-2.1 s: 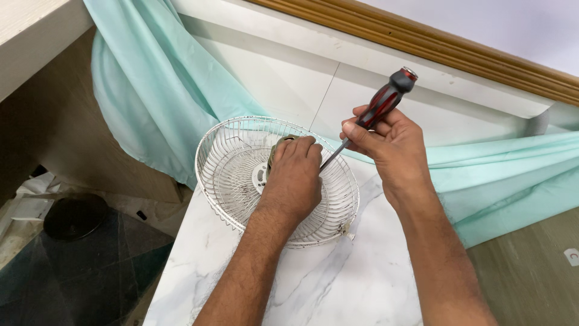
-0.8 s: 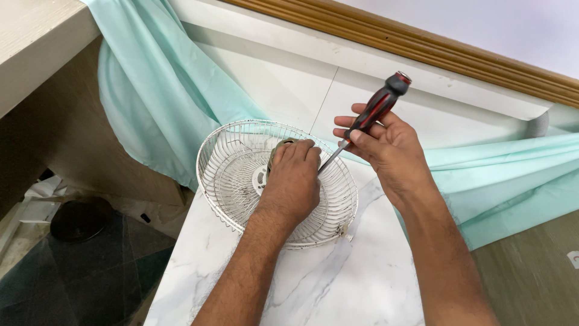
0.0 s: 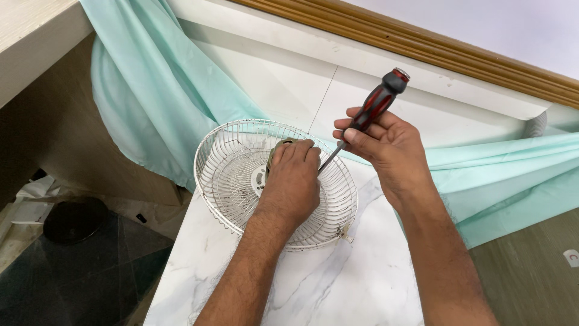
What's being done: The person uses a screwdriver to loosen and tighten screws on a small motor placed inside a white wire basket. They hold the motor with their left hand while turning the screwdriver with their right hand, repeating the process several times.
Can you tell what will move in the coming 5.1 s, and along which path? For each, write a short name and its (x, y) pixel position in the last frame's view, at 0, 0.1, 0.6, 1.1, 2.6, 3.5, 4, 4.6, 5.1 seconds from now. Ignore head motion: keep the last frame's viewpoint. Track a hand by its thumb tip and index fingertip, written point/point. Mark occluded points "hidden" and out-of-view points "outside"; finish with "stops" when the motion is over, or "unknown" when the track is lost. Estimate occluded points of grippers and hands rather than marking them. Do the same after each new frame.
red and black screwdriver: (363, 120) (366, 121) (373, 127) (362, 121) (380, 120) (383, 116) (385, 124) (365, 129) (361, 125)
left hand: (310, 178)/(316, 150) (309, 179)/(317, 150) (301, 176)/(315, 153) (300, 180)/(316, 152) (298, 197)/(304, 144) stops
right hand: (348, 131)/(350, 112) (346, 130)/(356, 114) (355, 129)/(361, 115) (349, 136)/(353, 111) (368, 118)/(376, 108) (370, 115)/(379, 106) (373, 117)/(379, 111) (350, 128)/(359, 116) (352, 131)/(356, 110)

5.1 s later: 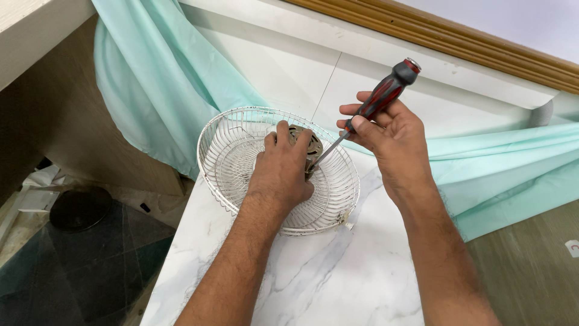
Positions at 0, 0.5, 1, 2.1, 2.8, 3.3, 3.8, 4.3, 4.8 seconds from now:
red and black screwdriver: (365, 113) (362, 112) (367, 111) (368, 109) (376, 107) (377, 108) (367, 112) stops
right hand: (355, 119)/(359, 98) (351, 121)/(360, 96) (355, 117)/(365, 96) (354, 114)/(367, 96) (361, 108)/(380, 94) (361, 108)/(380, 96) (350, 114)/(367, 100) (350, 121)/(364, 99) (352, 121)/(360, 92)

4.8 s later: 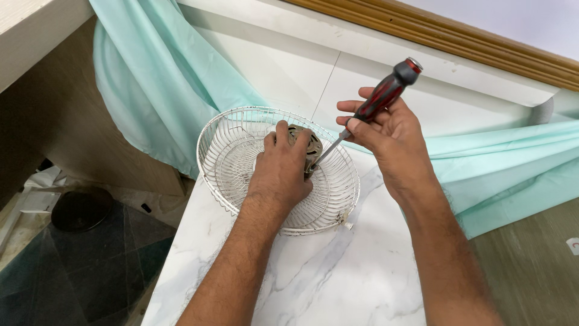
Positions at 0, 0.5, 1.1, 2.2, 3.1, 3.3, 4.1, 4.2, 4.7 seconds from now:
right hand: (352, 121)/(360, 92) (348, 124)/(353, 99) (345, 126)/(352, 100) (346, 125)/(352, 99) (343, 128)/(352, 105) (348, 125)/(352, 101) stops

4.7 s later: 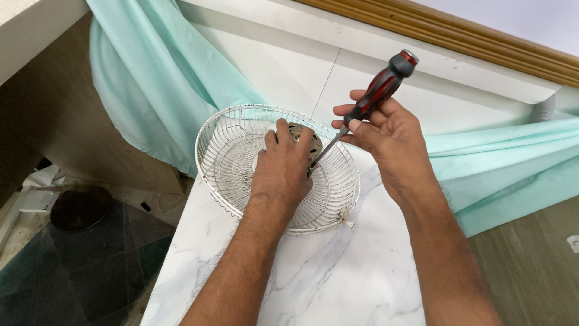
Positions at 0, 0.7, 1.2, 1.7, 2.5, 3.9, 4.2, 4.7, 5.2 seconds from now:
right hand: (352, 122)/(352, 95) (350, 120)/(356, 103) (347, 124)/(354, 97) (355, 124)/(357, 97) (352, 122)/(357, 100) (349, 125)/(350, 96) (346, 125)/(348, 99) (345, 126)/(349, 99) (339, 125)/(346, 101)

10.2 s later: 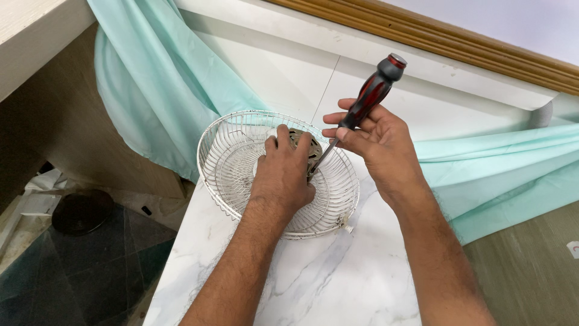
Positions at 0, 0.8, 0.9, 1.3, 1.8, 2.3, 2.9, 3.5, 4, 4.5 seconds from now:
right hand: (339, 132)/(340, 105) (333, 132)/(341, 109) (338, 128)/(345, 105) (337, 132)/(344, 107) (343, 131)/(351, 104) (341, 133)/(345, 106) (341, 128)/(347, 113) (344, 127)/(350, 102) (350, 129)/(350, 105) (346, 128)/(344, 105)

